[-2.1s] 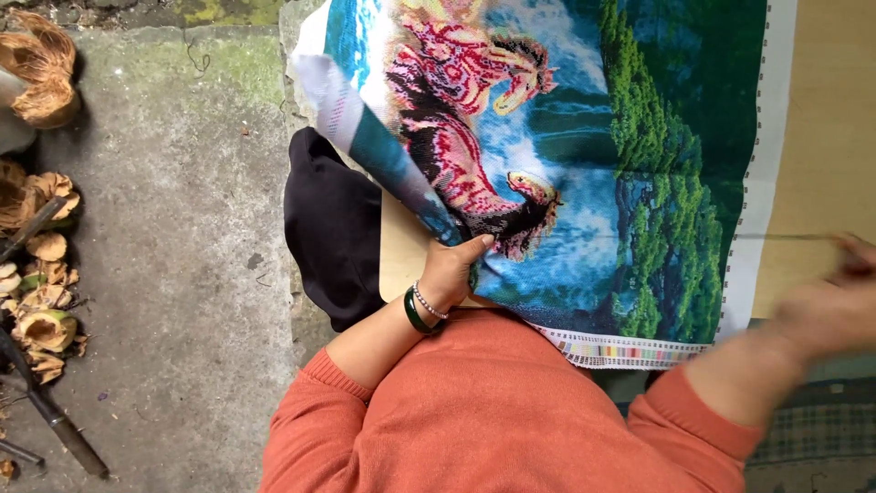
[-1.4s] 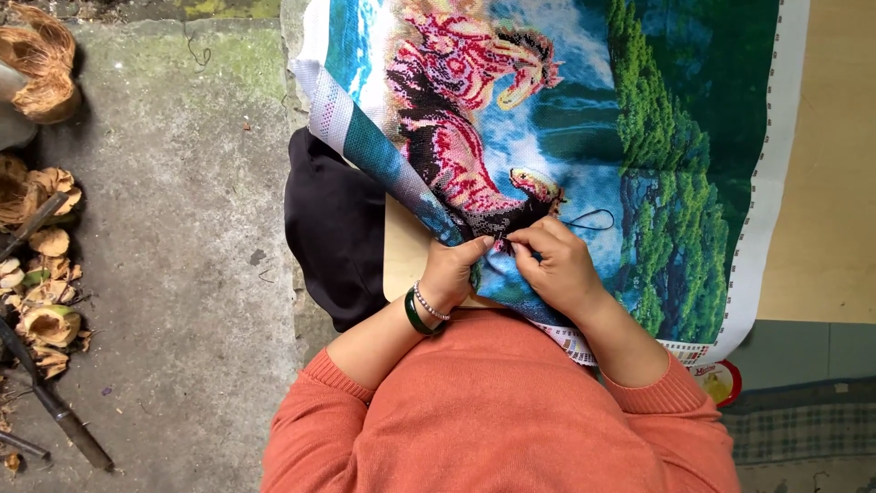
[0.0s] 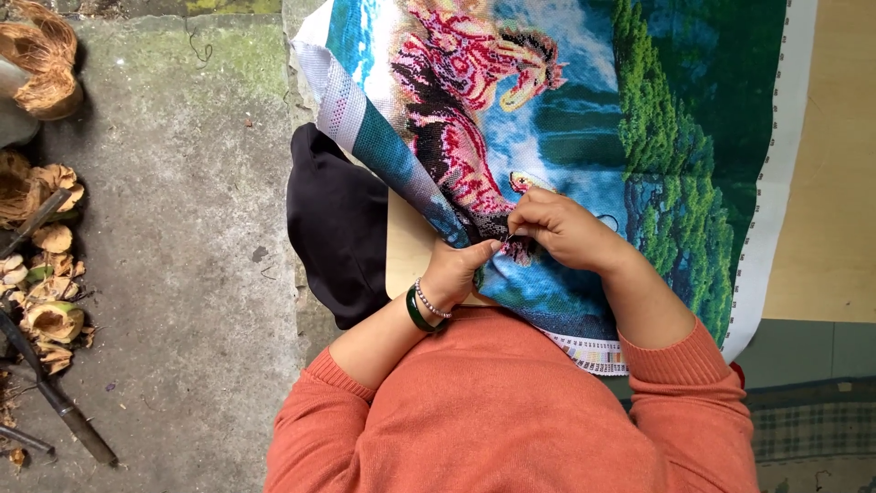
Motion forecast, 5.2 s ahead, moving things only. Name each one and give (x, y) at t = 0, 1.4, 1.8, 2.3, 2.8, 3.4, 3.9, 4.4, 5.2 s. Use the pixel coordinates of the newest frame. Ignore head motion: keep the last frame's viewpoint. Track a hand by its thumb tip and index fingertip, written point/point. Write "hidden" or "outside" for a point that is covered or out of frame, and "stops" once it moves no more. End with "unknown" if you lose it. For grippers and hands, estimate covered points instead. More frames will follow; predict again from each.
cross-stitch canvas with horses and waterfall: (574, 144) (568, 147) (572, 145) (571, 145) (572, 151) (578, 158) (591, 157) (596, 157) (601, 155)
needle with black thread: (509, 233) (498, 242) (635, 322) (776, 447) (739, 333) (700, 216) (594, 152) (633, 123) (649, 131)
left hand: (505, 235)/(492, 216) (504, 238)/(494, 221) (491, 243)/(481, 214) (487, 244)/(476, 217) (490, 248)/(478, 218) (413, 375)/(412, 372) (570, 227)/(570, 180) (576, 299)/(584, 234) (558, 257)/(567, 206)
right hand: (510, 227)/(511, 233) (504, 245)/(500, 239) (691, 349)/(663, 369) outside/(786, 490) (851, 419)/(837, 417) (715, 197)/(717, 194) (590, 151)/(598, 143) (634, 124)/(626, 119) (656, 127)/(651, 122)

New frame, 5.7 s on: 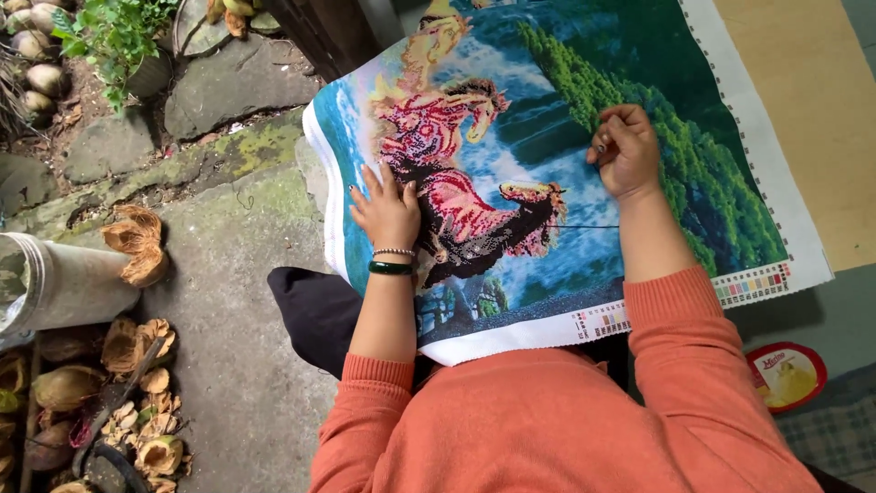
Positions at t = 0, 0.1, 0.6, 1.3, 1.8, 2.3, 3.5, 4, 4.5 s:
cross-stitch canvas with horses and waterfall: (538, 151) (539, 151) (541, 151) (528, 155) (529, 155) (530, 153) (524, 160) (519, 162) (536, 152)
needle with black thread: (601, 140) (603, 140) (587, 142) (589, 141) (591, 137) (587, 137) hidden hidden (538, 273)
left hand: (413, 185)/(385, 164) (417, 188)/(392, 164) (394, 182)/(382, 162) (342, 197)/(380, 166) (401, 180)/(392, 168) (427, 182)/(407, 165) (452, 370)/(437, 385) (456, 233)/(468, 237) (497, 236)/(488, 230)
right hand: (609, 115)/(605, 114) (617, 115)/(610, 113) (592, 130)/(584, 128) (593, 126)/(586, 125) stops

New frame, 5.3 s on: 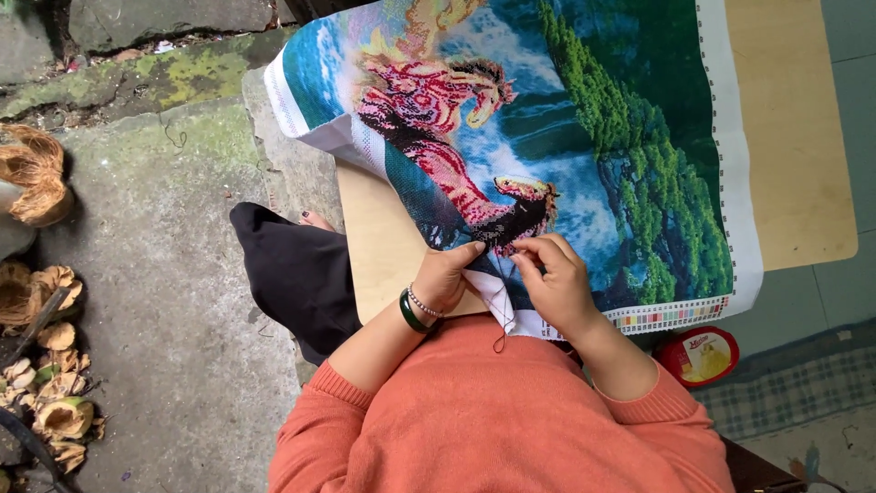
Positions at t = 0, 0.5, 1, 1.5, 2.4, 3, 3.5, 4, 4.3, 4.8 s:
needle with black thread: (509, 248) (497, 249) (494, 247) (493, 252) (493, 248) (501, 240) (495, 239) (489, 238) stops
right hand: (515, 255)/(512, 244) (507, 251)/(503, 248) (504, 251)/(503, 247) (498, 248)/(498, 247) (498, 244)/(502, 240) (535, 239)/(517, 238) outside/(860, 348) (505, 249)/(494, 237) (499, 250)/(497, 246) (500, 249)/(495, 247)

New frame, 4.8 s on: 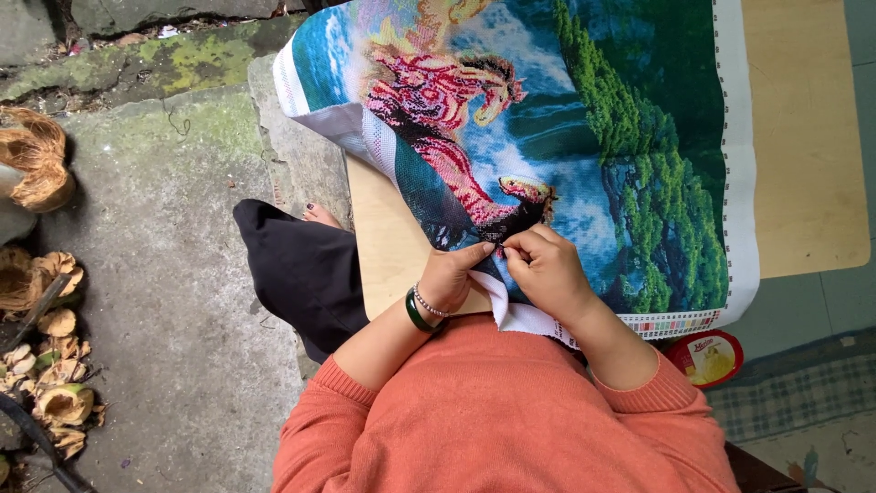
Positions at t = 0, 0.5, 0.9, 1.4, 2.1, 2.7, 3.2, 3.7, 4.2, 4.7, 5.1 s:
needle with black thread: (500, 245) (500, 245) (498, 247) (498, 246) (497, 244) (616, 236) (683, 296) (502, 246) stops
right hand: (510, 249)/(505, 247) (510, 250)/(504, 247) (509, 247)/(507, 245) (505, 242)/(503, 243) (505, 242)/(507, 236) (694, 225)/(689, 221) (678, 317)/(680, 291) (512, 249)/(508, 246) (513, 251)/(508, 249) (512, 249)/(509, 246) (510, 241)/(508, 242)

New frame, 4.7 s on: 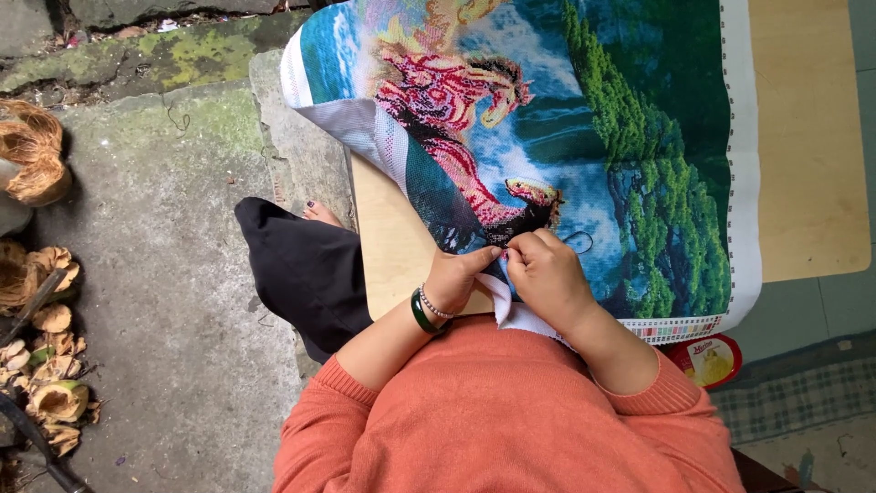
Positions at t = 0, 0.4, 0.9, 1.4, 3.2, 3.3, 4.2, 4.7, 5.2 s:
needle with black thread: (505, 248) (505, 247) (502, 245) (504, 246) hidden (581, 273) (505, 244) stops
left hand: (502, 243)/(488, 219) (496, 245)/(485, 227) (501, 241)/(490, 221) (499, 245)/(488, 224) (495, 238)/(493, 238) (494, 250)/(485, 238) (503, 249)/(491, 230) stops
right hand: (514, 252)/(511, 248) (513, 244)/(510, 244) (508, 240)/(507, 243) (512, 243)/(510, 245) (684, 326)/(692, 333) (578, 278)/(586, 270) (514, 247)/(510, 246) stops

